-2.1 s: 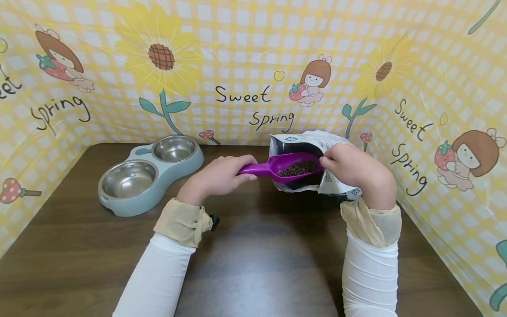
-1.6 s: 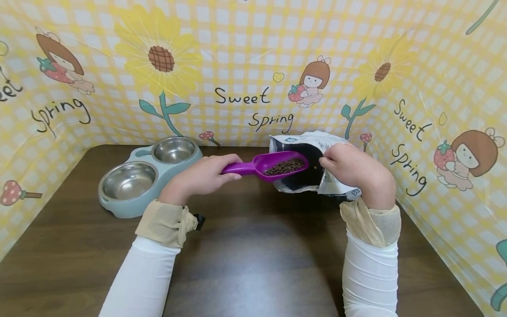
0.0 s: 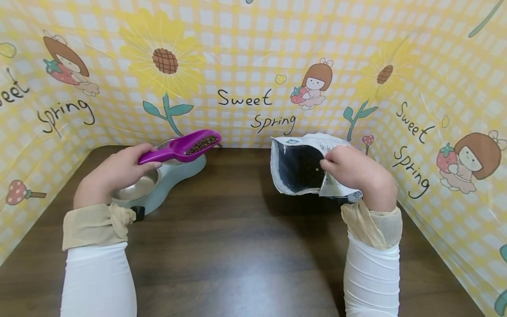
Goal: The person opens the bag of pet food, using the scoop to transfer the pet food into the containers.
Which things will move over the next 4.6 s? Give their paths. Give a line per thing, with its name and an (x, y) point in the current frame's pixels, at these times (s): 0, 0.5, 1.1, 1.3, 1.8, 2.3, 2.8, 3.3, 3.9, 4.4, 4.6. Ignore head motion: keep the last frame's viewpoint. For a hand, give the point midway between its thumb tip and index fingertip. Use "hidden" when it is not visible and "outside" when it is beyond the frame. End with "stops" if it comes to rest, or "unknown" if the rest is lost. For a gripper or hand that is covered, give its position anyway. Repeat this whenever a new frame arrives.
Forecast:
purple plastic scoop: (185, 148) (167, 153) (162, 153) (161, 153) (161, 152) (158, 148) (161, 150) (162, 149) stops
left hand: (155, 162) (139, 166) (134, 163) (133, 163) (133, 162) (130, 159) (134, 157) stops

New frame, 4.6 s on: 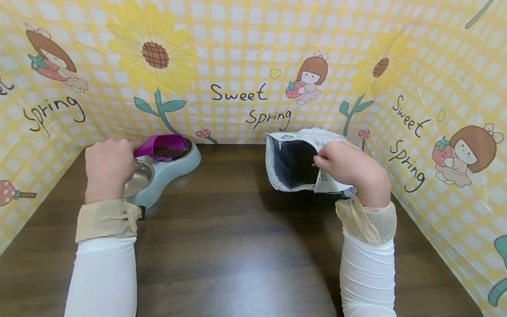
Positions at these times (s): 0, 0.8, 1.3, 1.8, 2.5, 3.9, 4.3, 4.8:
purple plastic scoop: (158, 147) (159, 146) (160, 145) (162, 144) (158, 139) (181, 137) (202, 136) (237, 151)
left hand: (128, 153) (129, 150) (126, 150) (130, 143) (123, 138) (143, 151) (161, 152) (190, 164)

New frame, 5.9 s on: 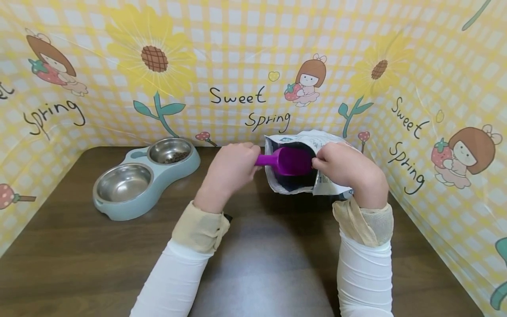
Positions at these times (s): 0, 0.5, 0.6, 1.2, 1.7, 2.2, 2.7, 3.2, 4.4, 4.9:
purple plastic scoop: (285, 161) (287, 165) (287, 165) (290, 165) (291, 168) (290, 168) (290, 172) (291, 172) (282, 166) (281, 164)
left hand: (250, 162) (262, 159) (263, 160) (270, 163) (271, 168) (270, 169) (266, 175) (264, 176) (250, 172) (251, 174)

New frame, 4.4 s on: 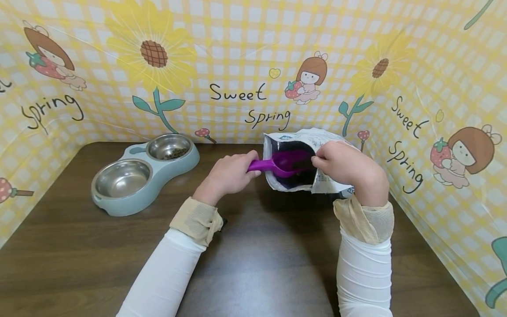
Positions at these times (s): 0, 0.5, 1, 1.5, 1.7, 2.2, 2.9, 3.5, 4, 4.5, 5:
purple plastic scoop: (282, 164) (281, 162) (281, 162) (280, 162) (277, 163) (277, 164) (272, 162) (268, 160) (263, 158) (259, 159) (252, 159)
left hand: (250, 170) (251, 171) (251, 173) (250, 172) (247, 173) (246, 173) (236, 170) (233, 169) (228, 167) (223, 169) (216, 168)

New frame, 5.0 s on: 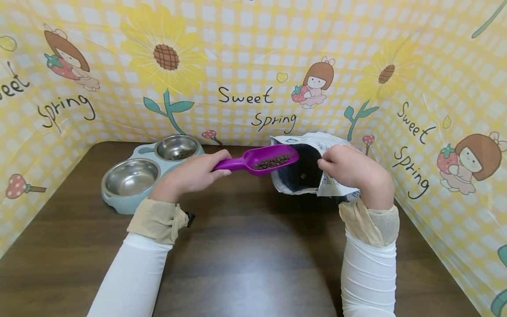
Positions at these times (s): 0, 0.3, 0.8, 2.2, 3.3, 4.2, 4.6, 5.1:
purple plastic scoop: (258, 160) (250, 162) (231, 153) (179, 145) (162, 150) (164, 147) (166, 146) (170, 146)
left hand: (223, 169) (215, 170) (198, 164) (147, 159) (131, 161) (137, 155) (141, 154) (144, 152)

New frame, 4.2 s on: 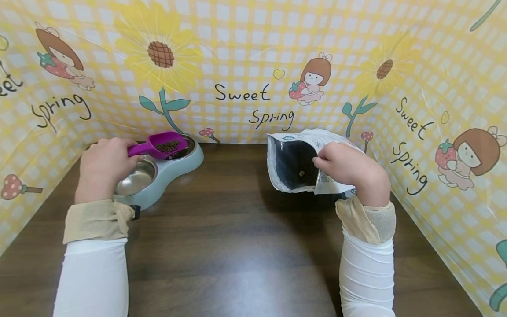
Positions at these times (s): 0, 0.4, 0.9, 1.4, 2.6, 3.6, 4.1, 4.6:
left hand: (133, 155) (137, 153) (140, 151) (141, 150) (139, 150) (133, 142) (133, 136) (136, 135)

